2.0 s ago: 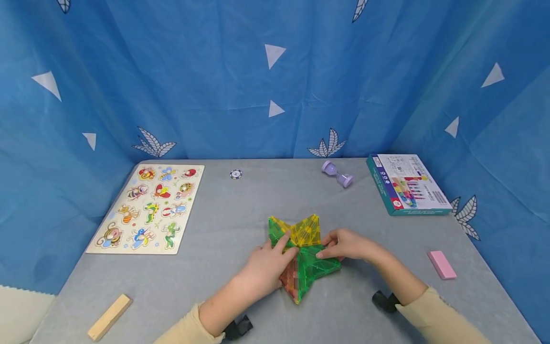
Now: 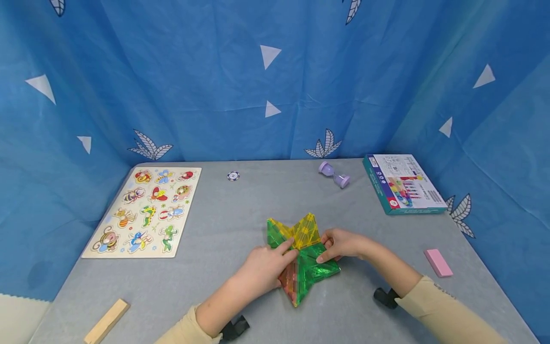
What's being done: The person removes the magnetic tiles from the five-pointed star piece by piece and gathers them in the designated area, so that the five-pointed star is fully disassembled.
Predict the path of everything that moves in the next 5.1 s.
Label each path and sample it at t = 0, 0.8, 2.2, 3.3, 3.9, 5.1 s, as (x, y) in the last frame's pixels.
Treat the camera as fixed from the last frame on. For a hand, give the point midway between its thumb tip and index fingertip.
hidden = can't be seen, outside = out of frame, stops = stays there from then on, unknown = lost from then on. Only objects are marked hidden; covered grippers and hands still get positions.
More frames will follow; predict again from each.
green triangular magnetic tile: (315, 254) (318, 255) (324, 255) (326, 246) (313, 229) (348, 203)
green triangular magnetic tile: (315, 270) (316, 271) (321, 273) (319, 259) (303, 241) (278, 228)
left hand: (290, 271) (289, 271) (290, 273) (284, 270) (295, 230) (274, 227)
right hand: (320, 255) (320, 247) (323, 248) (330, 244) (320, 223) (356, 198)

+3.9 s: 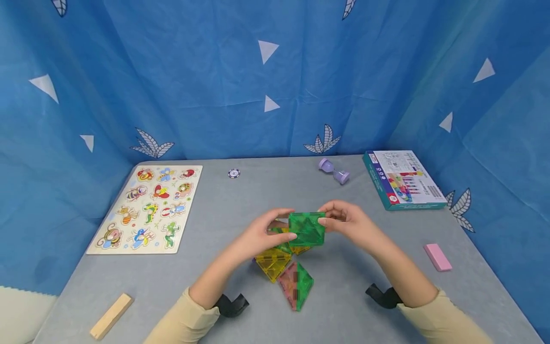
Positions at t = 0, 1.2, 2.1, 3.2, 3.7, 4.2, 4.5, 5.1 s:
green triangular magnetic tile: (311, 224) (348, 199) stops
green triangular magnetic tile: (302, 236) (277, 223) (285, 216) (244, 203) (243, 205) (230, 218) (230, 231) (229, 231)
purple triangular magnetic tile: hidden (287, 216) (293, 205) (306, 186) (305, 191) stops
left hand: (294, 225) (274, 223) (278, 217) (238, 202) (239, 203) (227, 212) (227, 224) (258, 230)
right hand: (319, 219) (355, 194) (299, 215) (314, 184) (318, 186) (309, 260) (300, 282) (300, 283)

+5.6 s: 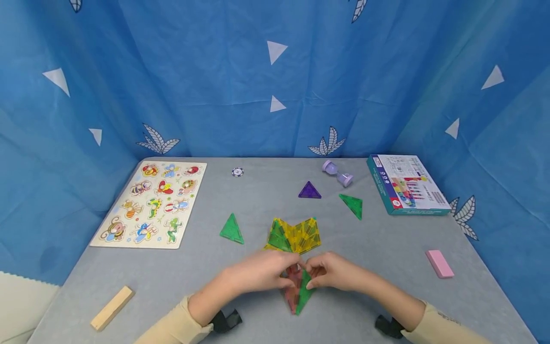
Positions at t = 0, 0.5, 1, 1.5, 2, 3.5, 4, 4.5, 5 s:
green triangular magnetic tile: (304, 291) (309, 289) (332, 254) (380, 241) stops
pink triangular magnetic tile: (292, 289) (295, 287) (289, 267) (286, 258) (292, 260) (235, 196) (244, 195) stops
small yellow triangular magnetic tile: hidden hidden (300, 269) (296, 258) (301, 255) (284, 188) stops
left hand: (301, 283) (300, 287) (287, 267) (283, 260) (287, 261) (231, 188) (243, 189) (244, 191) (269, 250)
right hand: (307, 289) (312, 287) (341, 256) (387, 236) (348, 235) (291, 187) (288, 181) (307, 183) (306, 257)

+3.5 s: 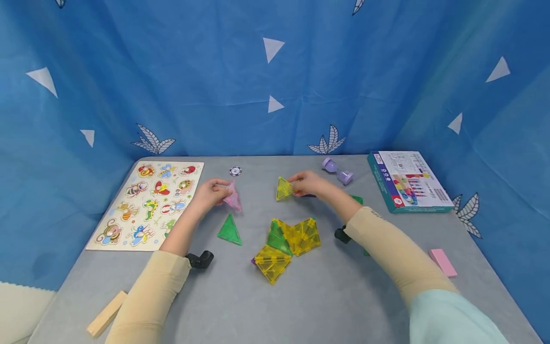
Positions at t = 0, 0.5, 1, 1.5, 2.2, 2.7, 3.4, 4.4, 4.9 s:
yellow triangular magnetic tile: (276, 269) (276, 269) (276, 269) (276, 269) (279, 272) (279, 271) (281, 265) (287, 262) (292, 261)
left hand: (229, 188) (241, 189) (242, 192) (268, 252) (262, 266) (264, 265) (270, 261) (284, 257) (283, 255)
right hand: (290, 187) (287, 180) (306, 183) (306, 259) (298, 263) (297, 260) (286, 262) (292, 257) (293, 264)

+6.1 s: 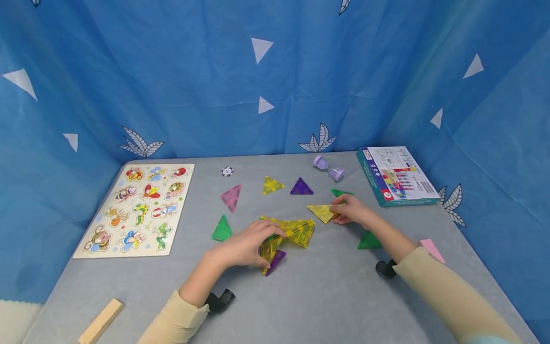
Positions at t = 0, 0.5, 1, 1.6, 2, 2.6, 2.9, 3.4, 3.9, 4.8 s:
purple triangular magnetic tile: (277, 261) (277, 261) (276, 261) (292, 255) (295, 202) (274, 205) stops
yellow triangular magnetic tile: (303, 236) (303, 236) (303, 236) (303, 236) (303, 236) (303, 236) (303, 236) (302, 233) (308, 234) (320, 237)
left hand: (277, 254) (277, 254) (277, 254) (276, 253) (276, 254) (277, 254) (277, 254) (281, 246) (288, 239) (288, 237)
right hand: (333, 206) (292, 255) (275, 261) (296, 257) (302, 203) (277, 201) (285, 201) (296, 235) (294, 240) (319, 240)

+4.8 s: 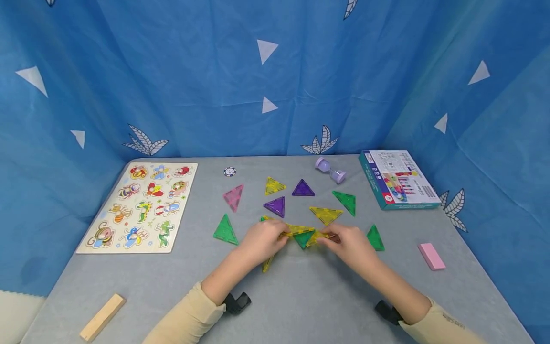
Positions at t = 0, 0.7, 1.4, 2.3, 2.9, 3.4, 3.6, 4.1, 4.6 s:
yellow triangular magnetic tile: (321, 236) (340, 241) (343, 252) (349, 251) stops
yellow triangular magnetic tile: (297, 229) (298, 229) (298, 230) (303, 228) (307, 227) (299, 237) (294, 232) (245, 236) (217, 272)
small green triangular magnetic tile: (302, 239) (302, 239) (302, 239) (306, 238) (308, 238) (296, 254) (295, 247) (311, 225) (306, 241)
left hand: (288, 237) (288, 237) (288, 237) (282, 233) (289, 231) (291, 247) (287, 239) (246, 227) (225, 265)
right hand: (319, 241) (349, 253) (331, 248) (294, 235) (314, 238) (305, 249) (305, 243) (320, 219) (312, 233)

